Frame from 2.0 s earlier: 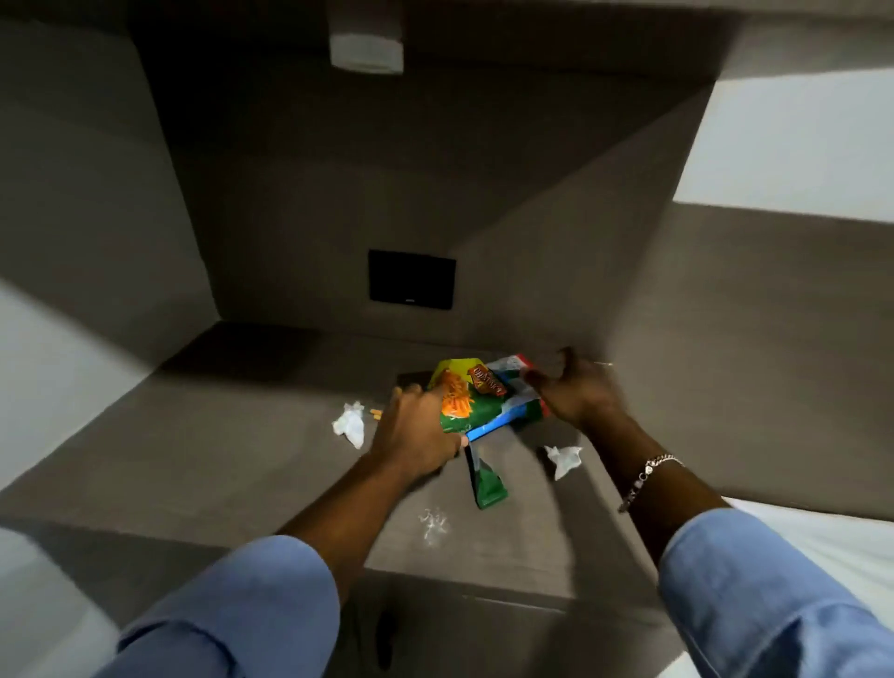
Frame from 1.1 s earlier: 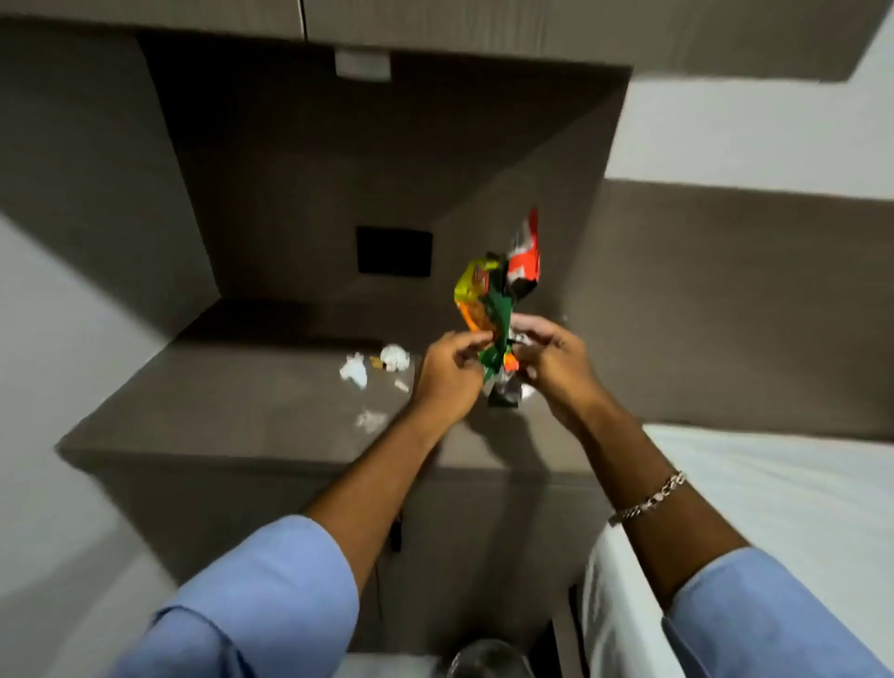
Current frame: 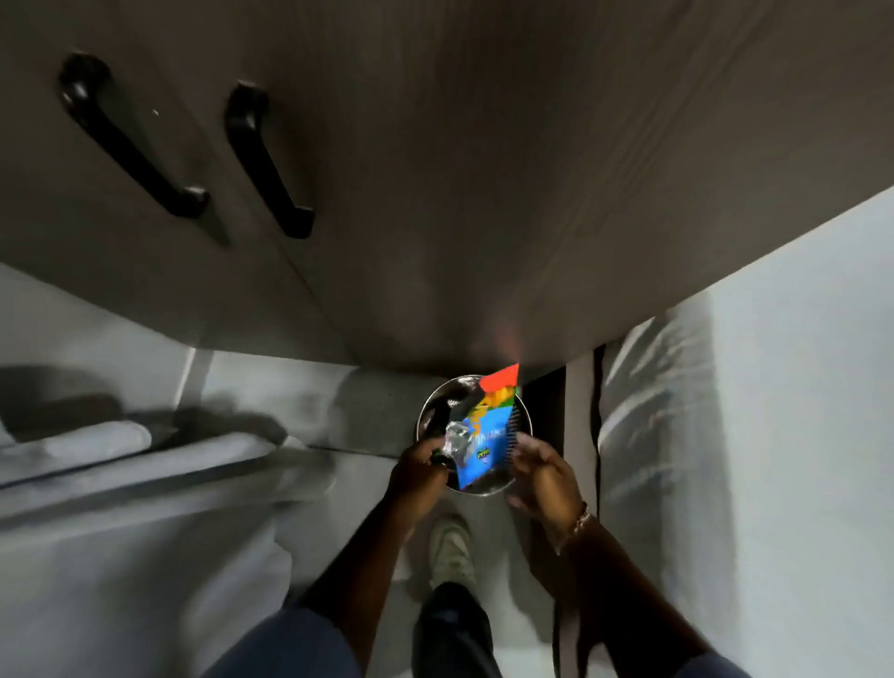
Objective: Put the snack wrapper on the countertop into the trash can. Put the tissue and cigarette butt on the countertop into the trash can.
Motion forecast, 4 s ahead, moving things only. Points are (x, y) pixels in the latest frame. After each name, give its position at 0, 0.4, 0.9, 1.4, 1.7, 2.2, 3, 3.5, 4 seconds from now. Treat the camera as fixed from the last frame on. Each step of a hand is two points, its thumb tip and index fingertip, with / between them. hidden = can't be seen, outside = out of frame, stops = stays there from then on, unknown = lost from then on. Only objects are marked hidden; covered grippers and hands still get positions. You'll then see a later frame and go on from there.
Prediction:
colorful snack wrappers: (483, 431) (452, 428) stops
crumpled white tissue: outside outside outside outside hidden (477, 435) hidden hidden hidden
round white tissue wad: outside outside outside outside outside (517, 419) hidden hidden hidden
left hand: (457, 472)/(462, 445) (504, 347)/(549, 298) unknown
right hand: (516, 461)/(509, 438) (664, 343)/(636, 303) outside outside outside (508, 434)/(503, 412) unknown

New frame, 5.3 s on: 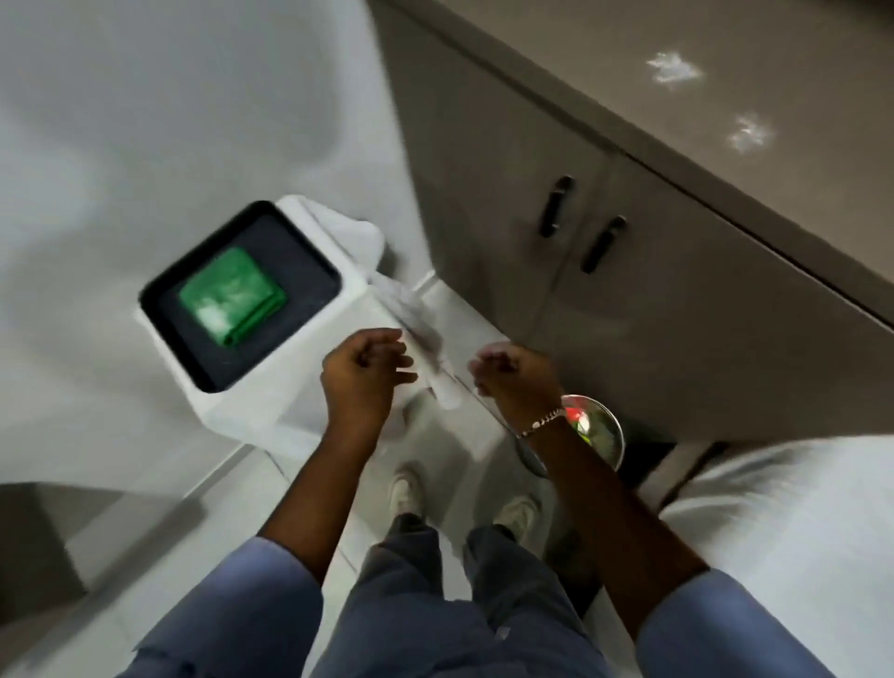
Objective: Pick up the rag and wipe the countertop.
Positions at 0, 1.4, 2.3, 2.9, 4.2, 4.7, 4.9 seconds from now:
folded green rag: (230, 295) (581, 440) (583, 388) outside (587, 159) (553, 397) (555, 422)
round metal trash can: (581, 435) (570, 437) (531, 383) (604, 334) (555, 323) (543, 398) (538, 420)
left hand: (384, 354)/(399, 340) (524, 438)/(520, 429) (494, 367)/(498, 347) (542, 293)/(550, 295) (494, 301)/(511, 293) (498, 405)/(507, 369) (500, 428)/(501, 398)
right hand: (471, 369)/(475, 363) (573, 441)/(587, 429) (578, 395)/(592, 366) outside (561, 206)/(559, 136) (563, 433)/(558, 375) (552, 437)/(559, 414)

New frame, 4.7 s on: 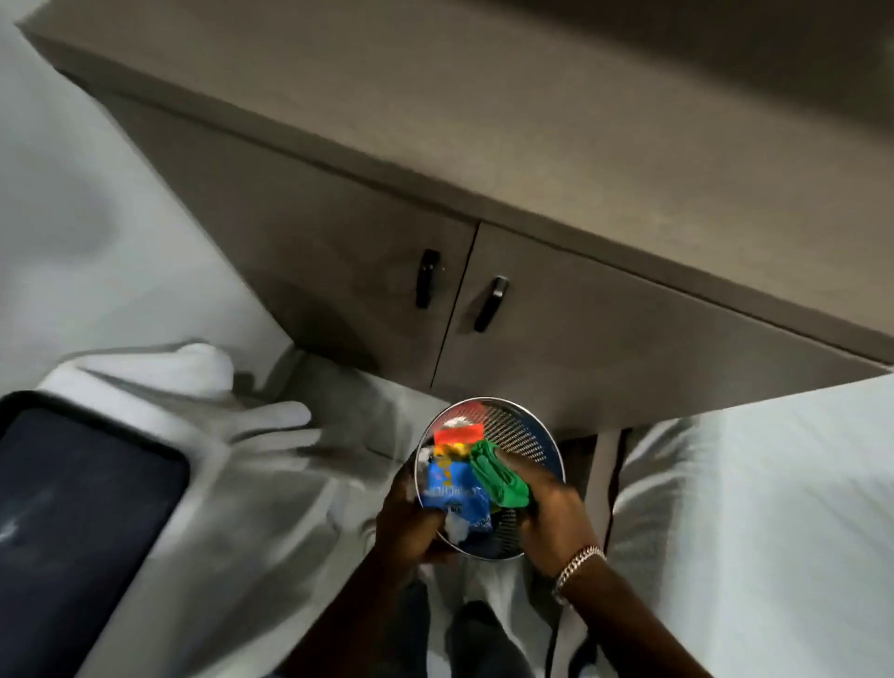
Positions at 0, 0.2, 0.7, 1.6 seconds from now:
folded green rag: (499, 474) (498, 476) (507, 468) (23, 583)
round metal trash can: (489, 478) (482, 483) (494, 471) (409, 634)
left hand: (448, 513)/(439, 461) (449, 513)/(436, 475) (469, 499)/(455, 464) (10, 639)/outside
right hand: (530, 518)/(497, 453) (506, 501)/(502, 470) (514, 488)/(510, 458) (69, 566)/(74, 502)

